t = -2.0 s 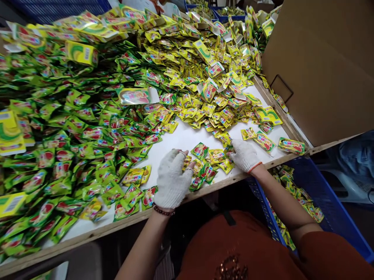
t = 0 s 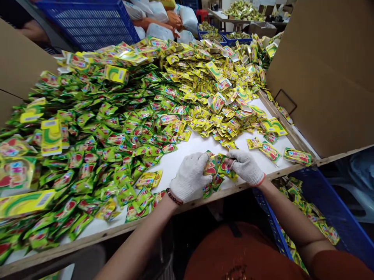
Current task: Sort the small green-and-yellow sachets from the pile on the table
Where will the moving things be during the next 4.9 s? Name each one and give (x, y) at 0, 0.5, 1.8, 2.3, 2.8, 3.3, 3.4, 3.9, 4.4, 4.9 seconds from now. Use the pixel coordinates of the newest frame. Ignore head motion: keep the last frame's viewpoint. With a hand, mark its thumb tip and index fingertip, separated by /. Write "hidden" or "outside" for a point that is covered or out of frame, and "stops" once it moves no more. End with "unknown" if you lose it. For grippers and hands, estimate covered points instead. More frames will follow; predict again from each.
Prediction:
small green-and-yellow carton: (210, 166) (214, 171) (225, 167) (226, 174) stops
left hand: (206, 172)/(208, 159) (214, 176)/(213, 166) (225, 170)/(221, 164) (227, 174)/(219, 164) (220, 178)/(223, 175) (221, 173)/(221, 168) (222, 174)/(222, 166) (223, 173)/(222, 172) (224, 175)/(224, 173) (221, 177)/(221, 172)
right hand: (225, 160)/(229, 166) (224, 163)/(222, 166) (234, 162)/(233, 159) (231, 171)/(229, 165) (230, 172)/(228, 162) (228, 169)/(225, 168) (228, 168)/(226, 168) (230, 174)/(225, 172) (232, 171)/(223, 169) (228, 173)/(223, 167)

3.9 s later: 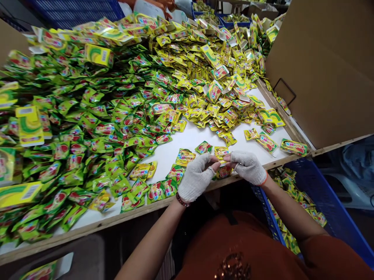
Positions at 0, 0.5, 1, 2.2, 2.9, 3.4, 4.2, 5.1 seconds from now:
small stack of green and yellow sachets: hidden hidden hidden (209, 146) (213, 146) (212, 146) (226, 118) (217, 130)
left hand: (219, 163)/(219, 162) (221, 166)/(221, 163) (218, 167)/(218, 162) (202, 148)/(206, 145) (190, 153)/(193, 149) (209, 149)/(206, 140) (196, 142)/(186, 134) (194, 139)/(189, 138)
right hand: (227, 164)/(221, 163) (229, 162)/(220, 159) (225, 163)/(220, 157) (209, 148)/(206, 146) (215, 145)/(215, 145) (209, 151)/(214, 148) (225, 117)/(225, 116) (216, 124)/(217, 123)

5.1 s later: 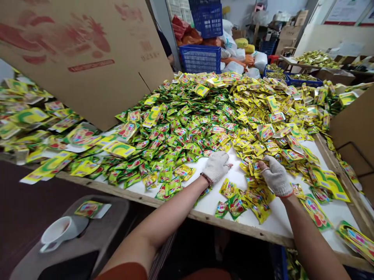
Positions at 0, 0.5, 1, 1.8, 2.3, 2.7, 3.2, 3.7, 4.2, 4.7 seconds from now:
small stack of green and yellow sachets: (259, 167) (264, 164) (271, 164) (265, 165) (266, 180) (267, 183) (267, 179) hidden hidden hidden
small green-and-yellow carton: hidden hidden hidden hidden (253, 180) (257, 187) (257, 189) (260, 191) (264, 190) (263, 194)
left hand: (232, 165)/(228, 162) (228, 161)/(225, 163) (245, 144)/(247, 143) (254, 172)/(254, 157) (251, 183)/(257, 171) (251, 189)/(259, 180) (251, 190)/(261, 176) (251, 190)/(261, 178) (256, 192)/(264, 177) (256, 193)/(268, 179)
right hand: (260, 162)/(260, 160) (266, 157)/(265, 162) (274, 156)/(272, 154) (264, 160)/(263, 161) (269, 175)/(268, 178) (268, 181)/(268, 186) (267, 179)/(267, 185) (268, 185)/(266, 180) (268, 187)/(265, 186) (268, 191)/(267, 197)

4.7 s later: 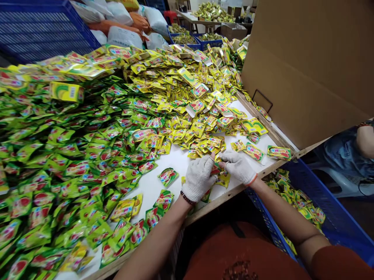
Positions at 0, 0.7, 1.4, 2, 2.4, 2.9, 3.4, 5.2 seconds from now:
small green-and-yellow carton: (217, 168) (217, 165) (219, 175) (217, 179) (216, 180) (219, 184) (220, 184) hidden
left hand: (212, 171)/(214, 154) (217, 165)/(213, 153) (216, 172)/(213, 165) (214, 173)/(213, 170) (211, 172)/(212, 172) (217, 183)/(219, 178) (214, 187)/(216, 184) (162, 228)/(174, 201)
right hand: (219, 163)/(220, 168) (220, 163)/(214, 159) (225, 167)/(223, 164) (219, 170)/(216, 164) (217, 169)/(217, 174) (224, 181)/(219, 178) (223, 183)/(220, 184) (245, 168)/(245, 167)

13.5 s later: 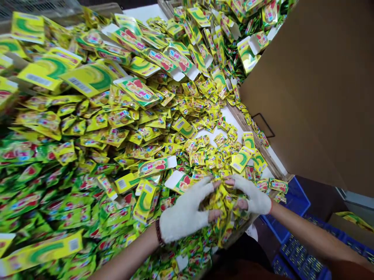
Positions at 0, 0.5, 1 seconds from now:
handful of yellow sachets: (225, 206) (216, 201) (216, 201)
handful of yellow sachets: (186, 124) (186, 124) (198, 140)
left hand: (217, 206)/(218, 178) (159, 132)/(138, 137) (193, 132)/(189, 131)
right hand: (237, 201)/(225, 179) (207, 92)/(208, 93) (196, 124)/(193, 132)

